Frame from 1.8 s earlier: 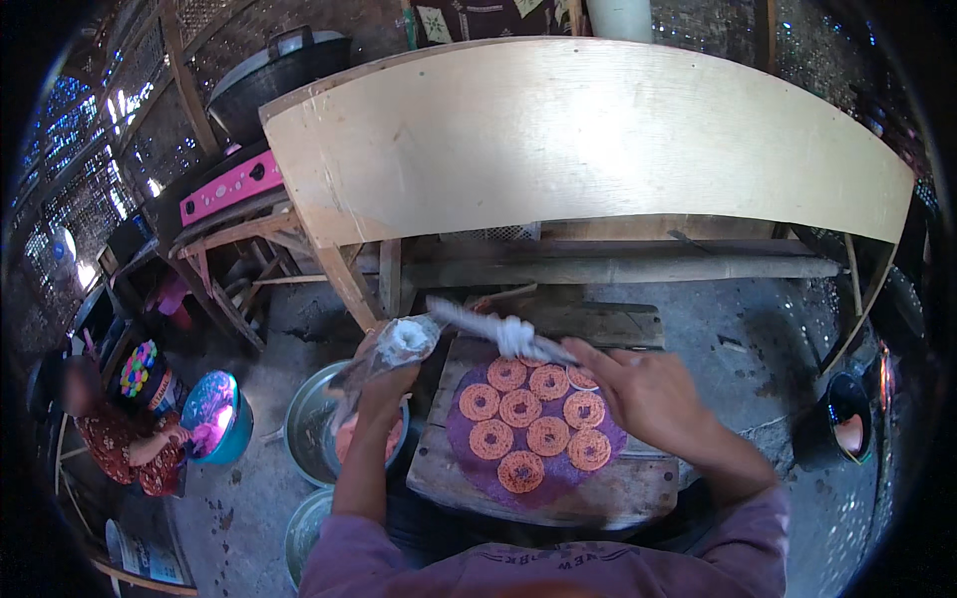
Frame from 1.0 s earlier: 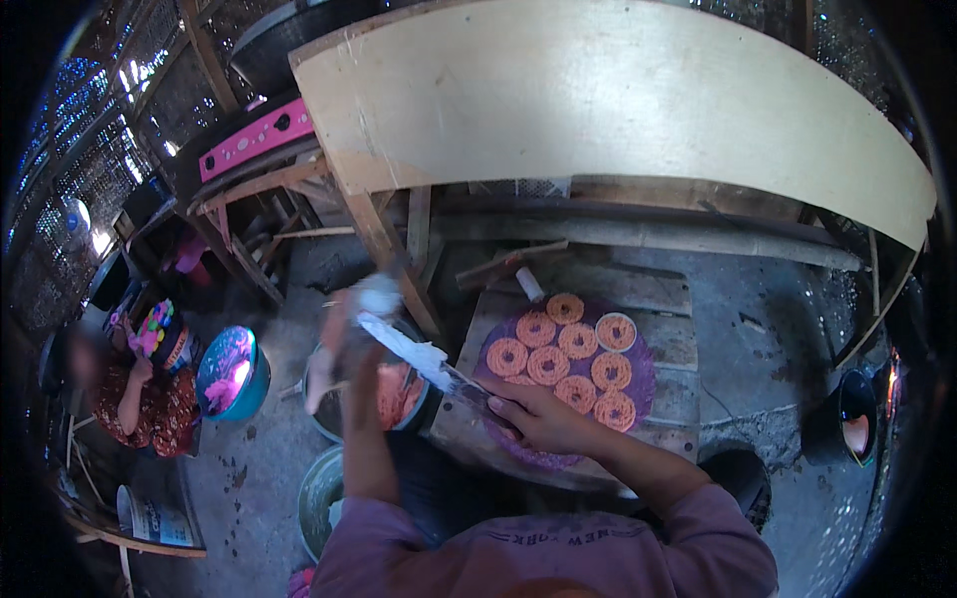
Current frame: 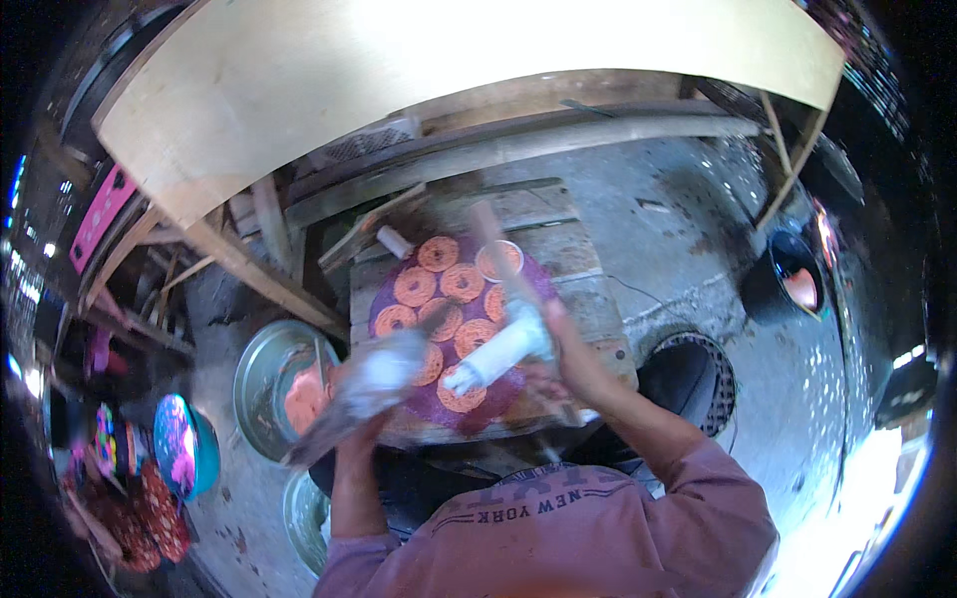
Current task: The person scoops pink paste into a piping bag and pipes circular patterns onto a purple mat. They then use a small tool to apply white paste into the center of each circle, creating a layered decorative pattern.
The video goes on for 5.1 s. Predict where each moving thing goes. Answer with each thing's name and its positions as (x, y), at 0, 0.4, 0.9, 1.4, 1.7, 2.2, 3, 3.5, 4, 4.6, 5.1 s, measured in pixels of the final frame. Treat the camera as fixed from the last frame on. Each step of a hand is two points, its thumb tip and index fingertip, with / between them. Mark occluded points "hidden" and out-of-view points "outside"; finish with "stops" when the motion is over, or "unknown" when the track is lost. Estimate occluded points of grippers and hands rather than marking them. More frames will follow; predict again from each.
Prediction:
wooden press handle with green-and-white tube: (366, 389) (439, 392) (472, 388) (523, 201) (527, 212) stops
wooden press handle with white plunger: (523, 317) (521, 303) (464, 327) (557, 196) (561, 211) stops
green basin of white paste: (314, 520) (314, 520) (314, 520) (314, 520) (314, 520) (308, 541) (329, 551) (267, 510) (699, 317) (681, 261) (647, 273)
left hand: (420, 393)/(406, 358) (488, 387)/(486, 347) (481, 414)/(477, 381) (278, 525)/(273, 525) (332, 582)/(336, 593) (344, 588)/outside (308, 528)/(308, 532) (271, 440)/(272, 429) (391, 307)/(401, 276) (608, 210)/(597, 218) (615, 214)/(611, 201)
right hand: (536, 313)/(500, 354) (548, 359)/(551, 285) (498, 348)/(500, 308) (548, 184)/(554, 193) (416, 278)/(418, 271) (312, 493)/(326, 482) (300, 526)/(306, 519) (247, 478)/(252, 457) (792, 242)/(780, 246) (740, 284)/(737, 293) (714, 396)/(710, 402)

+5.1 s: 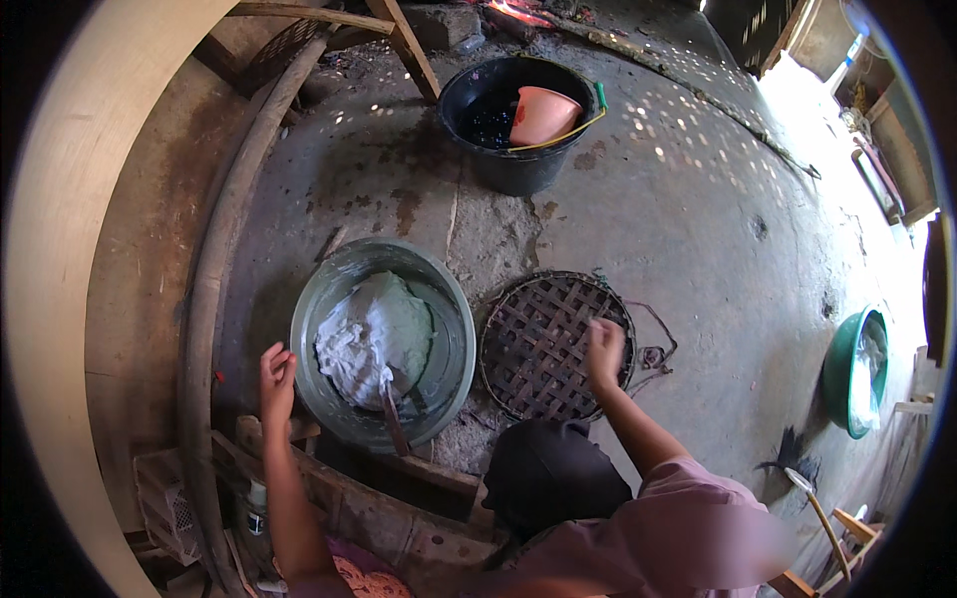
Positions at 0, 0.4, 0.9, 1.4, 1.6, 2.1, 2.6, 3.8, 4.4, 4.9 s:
green basin of white paste: (384, 344) (379, 336) (373, 325) (434, 371) (438, 379) stops
round dark woven tray: (556, 347) (552, 346) (638, 345) (705, 381) (700, 398) stops
low wooden plank table: (381, 531) (381, 531) (381, 531) (381, 531) (381, 531) (381, 531) (381, 531) (381, 531) (369, 525) (363, 505)
left hand: (294, 366)/(282, 353) (424, 396)/(432, 405) (405, 394)/(414, 393) (499, 431)/(528, 434) (501, 431)/(530, 425) outside outside outside outside outside
right hand: (587, 326)/(591, 327) (604, 372)/(600, 379) (685, 362)/(685, 360) (741, 401)/(744, 406) (659, 389)/(669, 378) (619, 342)/(623, 337) (422, 442)/(414, 410) (431, 569)/(431, 548) (437, 502)/(450, 469) (418, 470)/(442, 451)

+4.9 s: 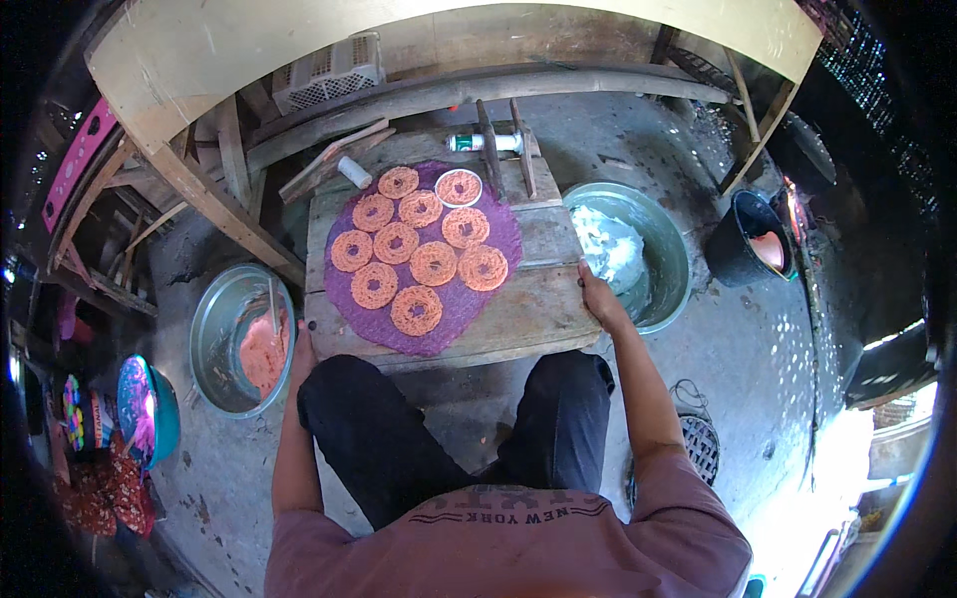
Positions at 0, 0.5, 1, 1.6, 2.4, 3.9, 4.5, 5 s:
low wooden plank table: (446, 254) (438, 253) (429, 257) (431, 261) (425, 254) (452, 320) stops
left hand: (304, 330)/(298, 316) (293, 321)/(295, 316) (291, 414)/(304, 415) (296, 460)/(301, 468) (290, 329)/(283, 328) (323, 433)/(341, 452) (297, 350)/(289, 338) (323, 289)/(315, 276)
right hand: (584, 263)/(578, 284) (581, 260)/(571, 282) (576, 270)/(558, 285) (574, 268)/(556, 283) (573, 269)/(556, 283) (626, 343)/(612, 371) (624, 287)/(625, 279) (503, 255)/(492, 238)

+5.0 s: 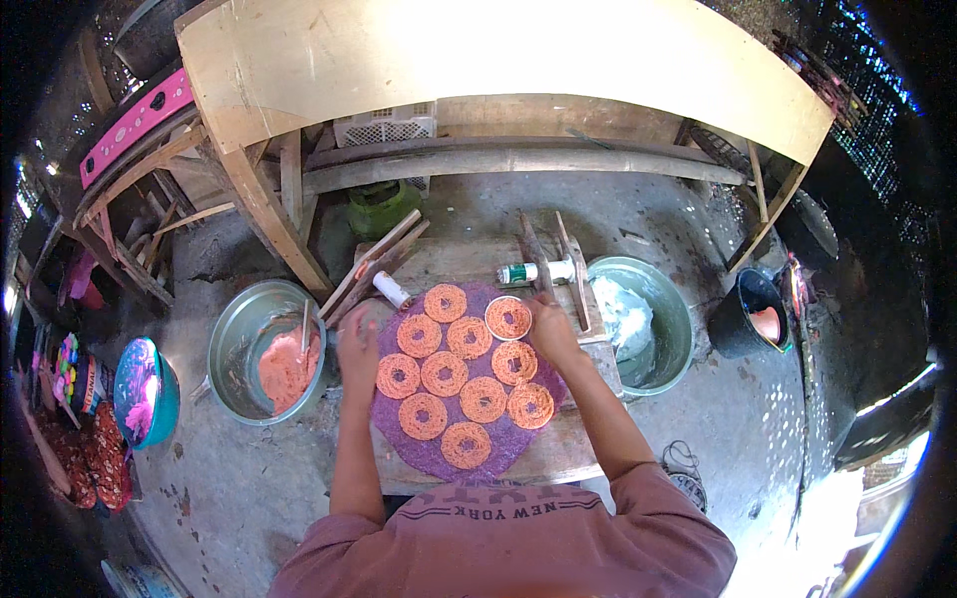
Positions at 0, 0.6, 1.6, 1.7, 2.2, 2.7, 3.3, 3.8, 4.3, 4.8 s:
wooden press handle with green-and-white tube: (535, 271) (535, 271) (535, 271) (535, 271) (537, 272) (560, 263) (706, 317) (741, 269) (719, 270) (575, 321)
wooden press handle with white plunger: (573, 271) (573, 271) (573, 271) (573, 271) (574, 268) (589, 268) (722, 316) (732, 263) (710, 264) (608, 302)
white ring mold: (508, 317) (507, 317) (569, 342) (596, 379) (598, 405) stops
green basin of pink paste: (268, 351) (268, 351) (268, 351) (268, 351) (268, 351) (268, 351) (268, 351) (272, 353) (296, 393) (299, 409)
round purple mat with piped circles: (467, 381) (467, 381) (467, 381) (467, 381) (467, 381) (466, 380) (486, 372) stops
left hand: (373, 324)/(366, 310) (344, 369)/(342, 358) (345, 375)/(345, 364) (352, 374)/(350, 364) (370, 350)/(366, 349) (479, 291)/(483, 281) (537, 272)/(541, 251) (274, 406)/(274, 413) (330, 447)/(331, 444) (284, 411)/(263, 391)
right hand: (534, 317)/(526, 301) (525, 316)/(514, 299) (564, 359)/(584, 312) (588, 397)/(607, 356) (576, 311)/(591, 306) (601, 299)/(604, 303) (708, 387)/(715, 380) (732, 350)/(734, 334) (706, 344)/(710, 331) (629, 363)/(622, 360)

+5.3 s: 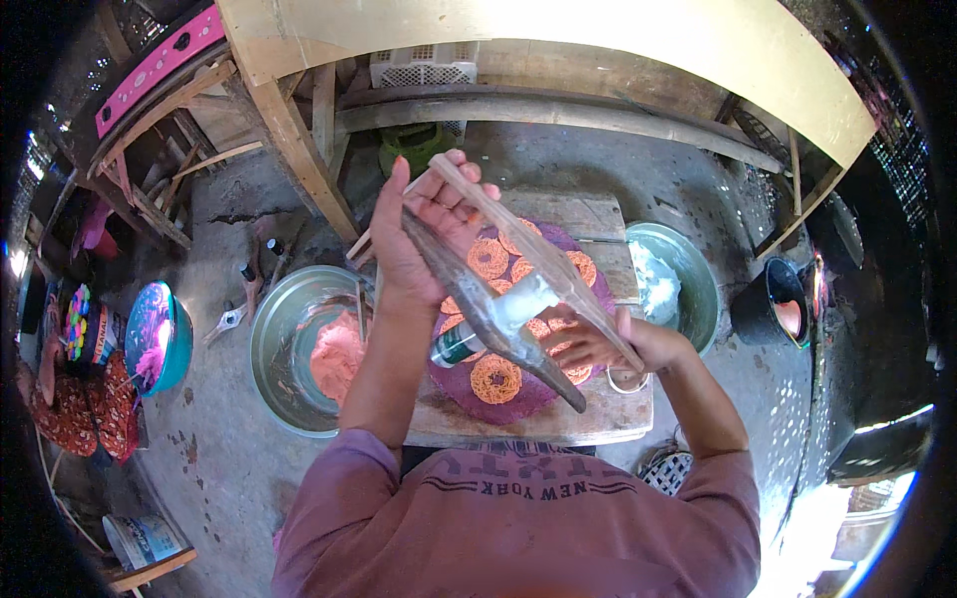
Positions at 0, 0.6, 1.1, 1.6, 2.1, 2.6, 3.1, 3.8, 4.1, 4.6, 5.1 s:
wooden press handle with green-and-white tube: (486, 318) (464, 307) (463, 318) (457, 327) (514, 279) (505, 285) (520, 259) (545, 262) (561, 233) (592, 246) (601, 256)
wooden press handle with white plunger: (541, 263) (512, 258) (477, 283) (472, 295) (538, 243) (517, 255) (540, 227) (552, 238) (576, 211) (598, 225) (609, 236)
left hand: (386, 163)/(455, 160) (383, 194)/(426, 185) (375, 237)/(399, 235) (371, 235)/(396, 243) (427, 179)/(456, 180) (422, 198)/(441, 206) (447, 142)/(467, 161) (465, 177)/(485, 185) (490, 126)/(509, 145) (516, 164)/(534, 174) (527, 147)/(545, 164)
right hand: (621, 320)/(551, 321) (562, 257)/(524, 332) (514, 287)/(520, 319) (505, 303)/(511, 338) (573, 252)/(558, 283) (554, 265)/(566, 311) (586, 247)/(561, 280) (586, 244)/(587, 291) (616, 227)/(591, 270) (630, 237)/(636, 288) (647, 250)/(621, 295)

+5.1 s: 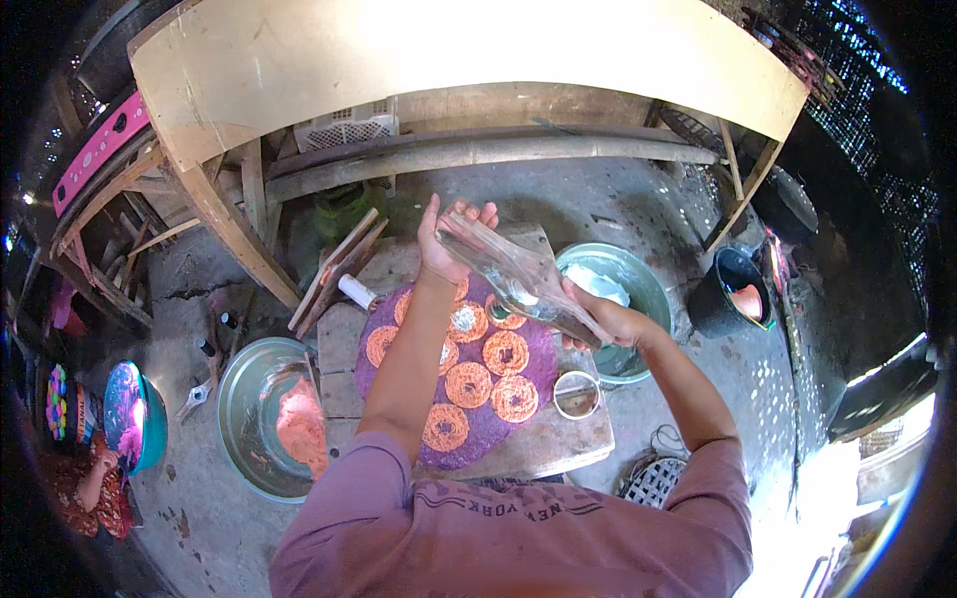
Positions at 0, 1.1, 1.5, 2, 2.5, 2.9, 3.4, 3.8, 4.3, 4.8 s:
wooden press handle with green-and-white tube: (514, 298) (528, 373) (524, 386) (486, 373) (468, 384) (451, 405) (445, 419) (417, 359) (367, 388) (382, 328)
wooden press handle with white plunger: (526, 274) (538, 348) (536, 363) (495, 349) (476, 360) (463, 380) (453, 397) (434, 322) (361, 362) (385, 299)
left hand: (436, 199)/(455, 212) (442, 276)/(461, 295) (444, 298)/(460, 316) (389, 277)/(413, 295) (376, 297)/(398, 314) (350, 311)/(370, 335) (349, 344)/(369, 364) (306, 308)/(355, 286) (408, 393)/(407, 348) (272, 271)/(302, 282)
right hand: (570, 278)/(554, 326) (577, 352)/(579, 399) (571, 368)/(589, 418) (534, 349)/(546, 399) (509, 362)/(533, 402) (502, 374)/(523, 423) (490, 395)/(522, 435) (503, 342)/(502, 401) (430, 390)/(441, 344) (404, 297)/(442, 341)

